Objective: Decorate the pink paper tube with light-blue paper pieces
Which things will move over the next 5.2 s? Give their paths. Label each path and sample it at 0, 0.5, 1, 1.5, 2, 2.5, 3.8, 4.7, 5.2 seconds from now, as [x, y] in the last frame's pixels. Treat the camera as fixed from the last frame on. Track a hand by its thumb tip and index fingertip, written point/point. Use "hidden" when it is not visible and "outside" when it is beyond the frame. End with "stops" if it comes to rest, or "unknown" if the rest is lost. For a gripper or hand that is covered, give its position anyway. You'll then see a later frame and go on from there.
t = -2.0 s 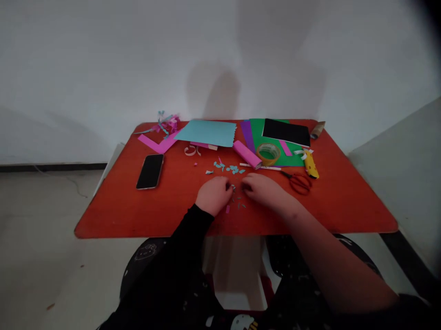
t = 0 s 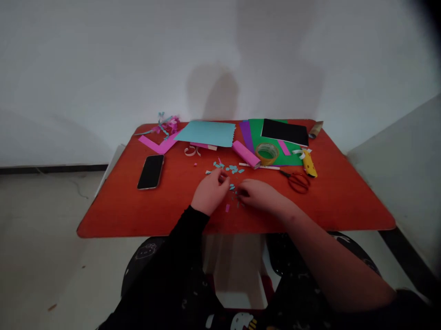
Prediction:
left hand: [228, 180]/[227, 178] [241, 179]/[237, 182] [239, 178]/[237, 184] [227, 199]/[231, 200] [230, 196]/[231, 199] [234, 190]/[235, 191] [241, 186]/[237, 193] [234, 182]/[231, 186] [231, 178]/[227, 179]
right hand: [241, 196]/[240, 199] [241, 182]/[242, 182] [238, 180]/[241, 186] [244, 187]/[246, 191] [242, 194]/[243, 198] [238, 189]/[236, 191] [241, 191]/[235, 192] [246, 189]/[233, 185] [246, 206]/[248, 205]

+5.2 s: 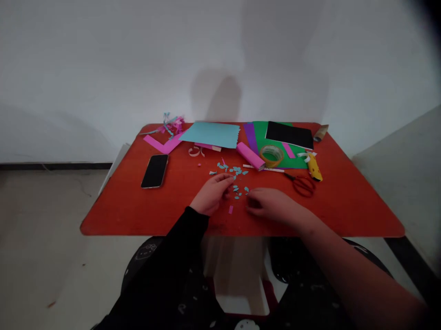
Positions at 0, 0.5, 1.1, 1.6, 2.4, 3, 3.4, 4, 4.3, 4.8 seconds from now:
small light-blue paper piece: [212, 173] [212, 173] [212, 173] [212, 173] [212, 173] [212, 173] [212, 173] [214, 173] [222, 169] [243, 177]
left hand: [236, 179]/[231, 179] [237, 192]/[237, 192] [245, 186]/[245, 187] [247, 189]/[246, 191] [235, 191]/[239, 192] [243, 183]/[243, 184] [242, 184]/[244, 185] [214, 174]/[216, 171] [221, 172]/[223, 171] [243, 180]/[240, 180]
right hand: [249, 208]/[252, 207] [251, 200]/[250, 202] [246, 188]/[245, 189] [244, 186]/[248, 188] [249, 186]/[249, 190] [244, 187]/[242, 186] [243, 186]/[246, 188] [247, 190]/[247, 190] [250, 186]/[248, 187] [247, 182]/[243, 180]

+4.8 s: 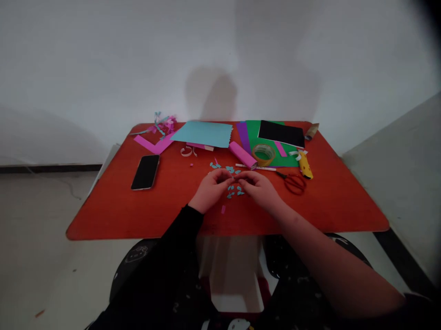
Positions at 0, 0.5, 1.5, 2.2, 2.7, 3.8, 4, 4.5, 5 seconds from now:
left hand: [234, 180]/[231, 179] [231, 182]/[230, 182] [209, 176]/[211, 175] [195, 169]/[198, 167] [210, 186]/[212, 187] [230, 185]/[229, 189] [230, 185]/[227, 189] [218, 187]/[216, 188] [221, 185]/[221, 186]
right hand: [238, 182]/[234, 179] [236, 186]/[232, 183] [243, 181]/[241, 182] [244, 180]/[243, 184] [242, 181]/[243, 186] [232, 185]/[233, 187] [233, 187]/[234, 189] [239, 184]/[239, 186] [240, 180]/[238, 182]

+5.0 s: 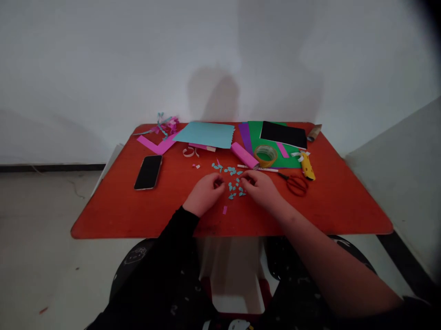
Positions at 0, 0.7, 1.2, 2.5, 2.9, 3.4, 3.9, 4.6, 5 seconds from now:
left hand: [223, 185]/[223, 187] [233, 184]/[234, 185] [233, 185]/[234, 184] [215, 187]/[215, 187] [233, 181]/[229, 182] [232, 182]/[231, 181] [213, 173]/[214, 170] [224, 174]/[223, 175] [235, 177]/[235, 180]
right hand: [242, 180]/[240, 183] [235, 184]/[234, 185] [235, 184]/[236, 186] [239, 185]/[237, 185] [232, 185]/[233, 184] [234, 183]/[237, 184] [239, 185]/[238, 187] [240, 181]/[235, 178] [239, 180]/[237, 179]

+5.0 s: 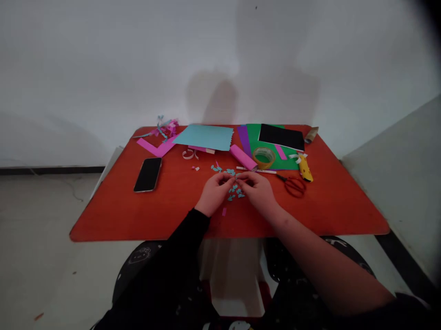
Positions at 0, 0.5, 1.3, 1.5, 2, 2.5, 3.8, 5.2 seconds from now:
left hand: [234, 179]/[234, 181] [232, 180]/[234, 179] [214, 180]/[215, 183] [222, 179]/[222, 179] [234, 182]/[231, 180] [224, 179]/[227, 173] [234, 182]/[233, 175] [217, 182]/[217, 185]
right hand: [237, 181]/[236, 181] [237, 181]/[241, 184] [237, 188]/[235, 190] [236, 186]/[233, 186] [235, 184]/[237, 185] [236, 187]/[239, 191] [238, 182]/[234, 181] [241, 178]/[239, 179]

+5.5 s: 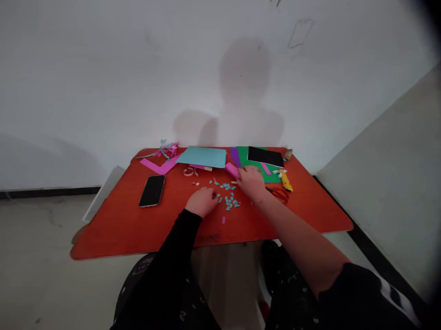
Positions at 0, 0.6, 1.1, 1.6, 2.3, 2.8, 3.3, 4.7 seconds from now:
wide pink paper tube: [234, 171] [244, 177] [252, 188] [255, 192] [266, 196] stops
narrow pink paper tube: [201, 167] hidden hidden [217, 175] [219, 178] [220, 166] [226, 162] [226, 162]
curled white tape strip: [191, 171] [191, 171] [198, 171] [209, 172] [206, 175] [213, 179] [232, 190] [242, 192]
left hand: [218, 197]/[216, 199] [199, 180]/[200, 179] [196, 173]/[197, 173] [210, 174]/[206, 176] [202, 171]/[196, 173] [201, 168]/[197, 168] [233, 181]/[227, 182] [243, 192]/[240, 193]
right hand: [239, 177]/[239, 173] [250, 186]/[251, 178] [259, 196]/[255, 184] [258, 193]/[255, 181] [226, 184]/[228, 177] [230, 172]/[229, 168] [234, 187]/[228, 190] [244, 195]/[238, 194]

